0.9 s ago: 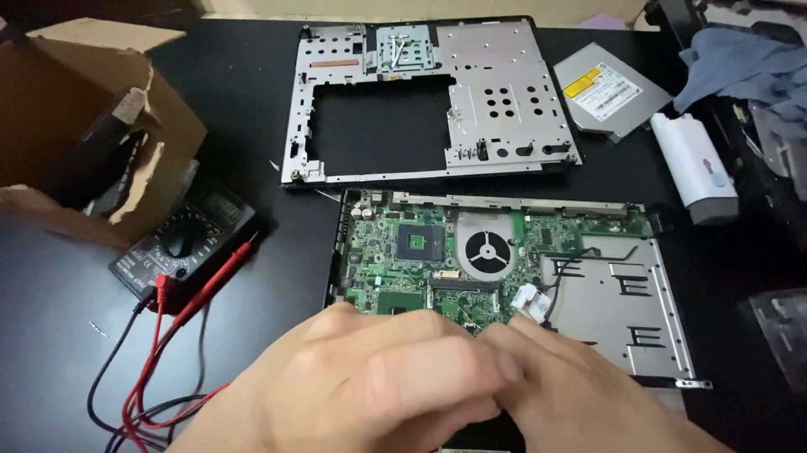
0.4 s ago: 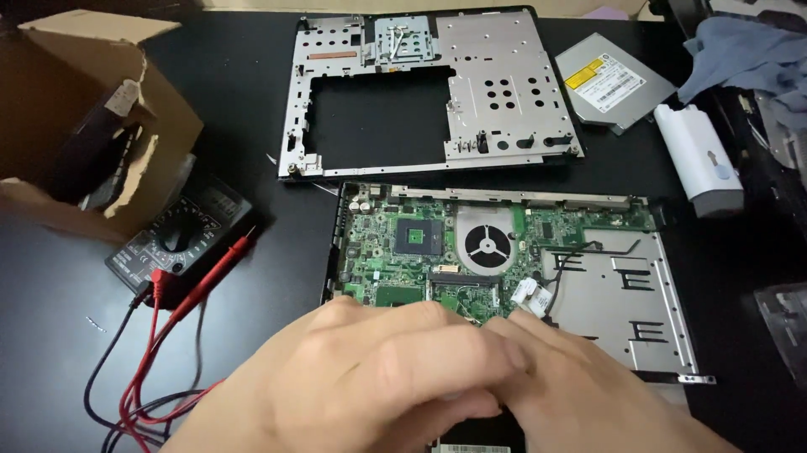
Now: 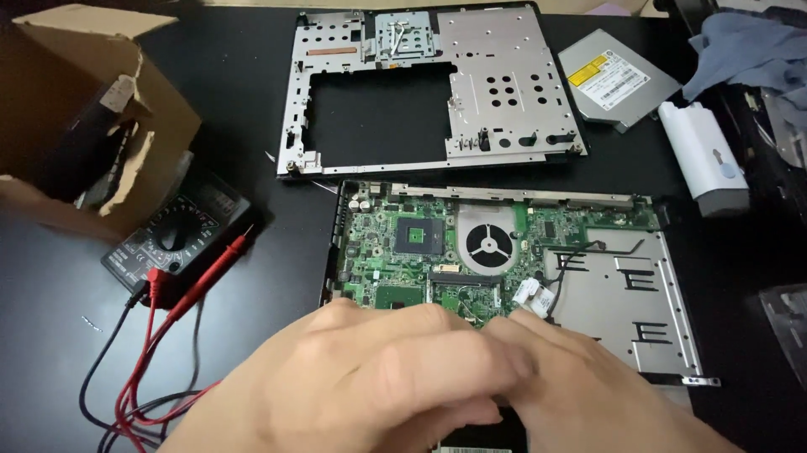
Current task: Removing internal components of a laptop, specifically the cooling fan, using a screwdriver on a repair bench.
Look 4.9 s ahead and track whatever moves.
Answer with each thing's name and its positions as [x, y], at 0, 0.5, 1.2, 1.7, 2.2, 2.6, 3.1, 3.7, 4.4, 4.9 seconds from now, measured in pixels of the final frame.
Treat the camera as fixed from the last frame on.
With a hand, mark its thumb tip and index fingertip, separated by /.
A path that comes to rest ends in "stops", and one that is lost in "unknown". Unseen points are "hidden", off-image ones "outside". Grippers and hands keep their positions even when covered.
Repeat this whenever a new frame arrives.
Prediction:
blue-handled screwdriver: hidden [494, 344] [474, 376] [488, 452] [482, 370] [474, 403] [493, 381] [490, 387] [487, 432] [473, 421]
left hand: [488, 390]/[515, 345] [413, 390]/[555, 385] [500, 435]/[550, 343] outside/[567, 441] outside/[613, 397] outside/[586, 388] outside/[579, 342] outside/[582, 399] outside/[568, 411] outside/[535, 409]
right hand: [494, 398]/[503, 406] [503, 378]/[551, 362] [516, 393]/[565, 363] outside/[553, 322] [445, 404]/[483, 398] [459, 425]/[494, 411] [471, 395]/[431, 326] [447, 420]/[474, 282] outside/[480, 190] [467, 446]/[474, 200]

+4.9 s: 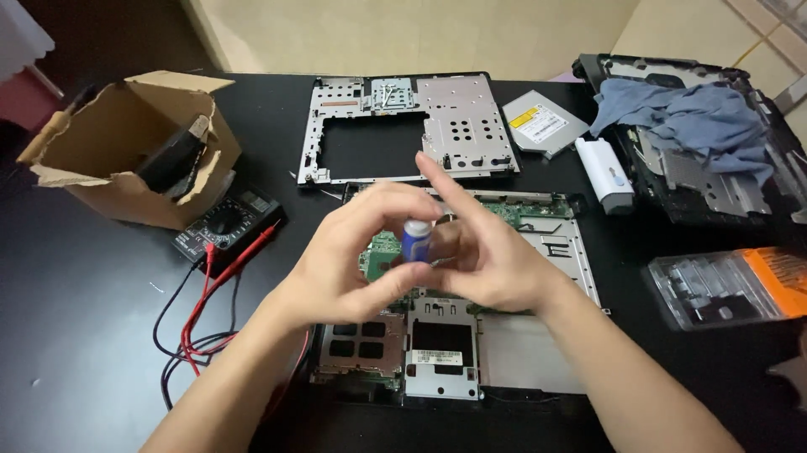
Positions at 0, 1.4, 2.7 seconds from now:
blue-handled screwdriver: [416, 248] [384, 229] [408, 211]
left hand: [424, 266]/[433, 216] [404, 249]/[384, 178] [444, 250]/[394, 170]
right hand: [418, 280]/[419, 160] [437, 297]/[396, 263] [468, 304]/[440, 226]

